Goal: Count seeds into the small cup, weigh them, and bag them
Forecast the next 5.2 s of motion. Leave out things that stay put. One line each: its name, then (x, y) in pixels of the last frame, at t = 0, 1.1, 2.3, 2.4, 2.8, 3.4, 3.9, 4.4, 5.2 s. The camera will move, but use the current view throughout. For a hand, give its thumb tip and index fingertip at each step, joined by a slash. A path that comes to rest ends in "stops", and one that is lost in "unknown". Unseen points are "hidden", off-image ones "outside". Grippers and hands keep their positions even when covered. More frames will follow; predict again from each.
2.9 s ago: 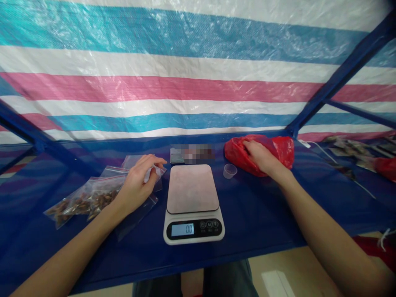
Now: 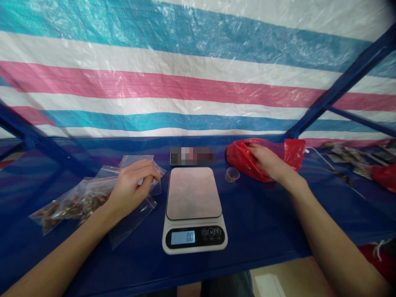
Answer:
right hand: (253, 158)/(238, 152) (258, 147)/(253, 148) (259, 146)/(257, 146) (258, 145)/(257, 146) (255, 148)/(254, 150) (233, 174)/(231, 180) (231, 172)/(229, 177) (228, 168)/(226, 172) (217, 166)/(218, 165)

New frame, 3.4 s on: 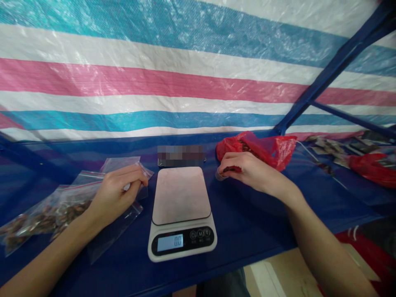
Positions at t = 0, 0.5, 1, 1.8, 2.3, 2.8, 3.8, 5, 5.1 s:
small brown seed: hidden (208, 169) (208, 169) (205, 166) (210, 157) hidden hidden hidden hidden
right hand: (222, 172)/(220, 178) (220, 170)/(218, 176) (216, 167)/(215, 170) (207, 165)/(209, 163) (213, 158)/(211, 160) (234, 144)/(232, 149) (238, 152)/(226, 148) (218, 167)/(214, 172) (218, 168)/(214, 172)

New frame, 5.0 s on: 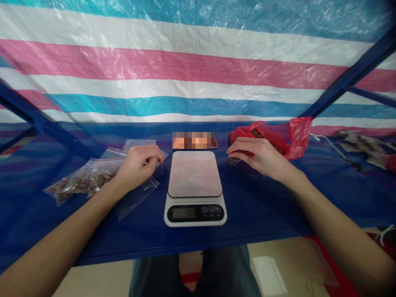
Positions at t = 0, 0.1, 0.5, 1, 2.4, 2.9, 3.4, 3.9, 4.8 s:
right hand: (231, 152)/(227, 156) (230, 152)/(227, 156) (231, 152)/(228, 156) (235, 152)/(232, 157) (262, 139)/(257, 137) (255, 143)/(243, 141) (257, 146)/(247, 145) (257, 140)/(252, 144) (235, 153)/(228, 155)

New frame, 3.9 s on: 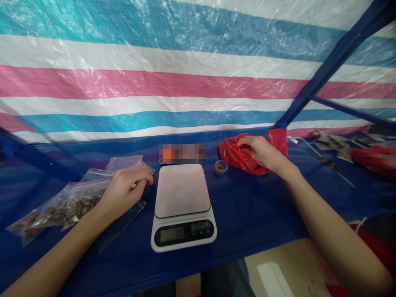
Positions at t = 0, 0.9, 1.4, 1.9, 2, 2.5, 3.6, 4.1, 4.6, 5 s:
small brown seed: hidden hidden (209, 173) (209, 173) (209, 173) (209, 173) (209, 174) (208, 174) (209, 174) (221, 161)
right hand: (242, 149)/(238, 153) (221, 164)/(215, 167) (224, 161)/(221, 164) (232, 173)/(227, 171) (233, 173)/(229, 173) (233, 172)/(231, 173) (211, 174)/(207, 174) (211, 174)/(207, 174) (210, 172)/(210, 174) (222, 161)/(221, 164)

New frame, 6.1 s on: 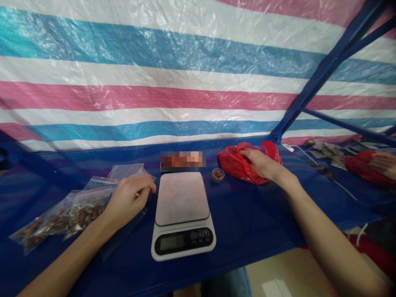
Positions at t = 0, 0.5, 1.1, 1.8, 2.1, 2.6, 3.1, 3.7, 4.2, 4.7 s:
small brown seed: hidden hidden hidden hidden hidden hidden (231, 182) (231, 182) (234, 217) (230, 191)
right hand: (244, 161)/(233, 157) (246, 153)/(240, 154) (250, 153)/(240, 152) (247, 145)/(245, 145) (231, 160)/(223, 161) (220, 173)/(214, 176) (224, 166)/(219, 171) (227, 170)/(226, 173) (235, 222)/(237, 209) (230, 195)/(230, 193)

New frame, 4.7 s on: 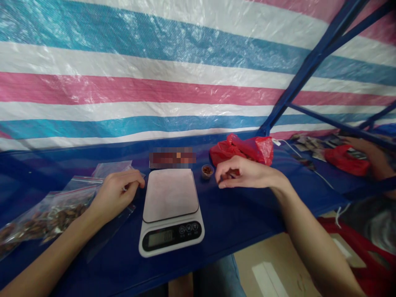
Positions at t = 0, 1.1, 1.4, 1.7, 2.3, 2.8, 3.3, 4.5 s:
left hand: (136, 179)/(142, 190) (131, 173)/(139, 182) (133, 173)/(141, 182) (133, 175)/(141, 184) (135, 175)/(142, 184) (137, 176)/(143, 185) (136, 176)/(143, 184) (132, 174)/(140, 182)
right hand: (218, 189)/(219, 186) (237, 152)/(233, 152) (234, 153)/(225, 152) (234, 146)/(229, 150) (211, 161)/(209, 164) (207, 171)/(204, 173) (209, 160)/(208, 160) (234, 141)/(234, 143)

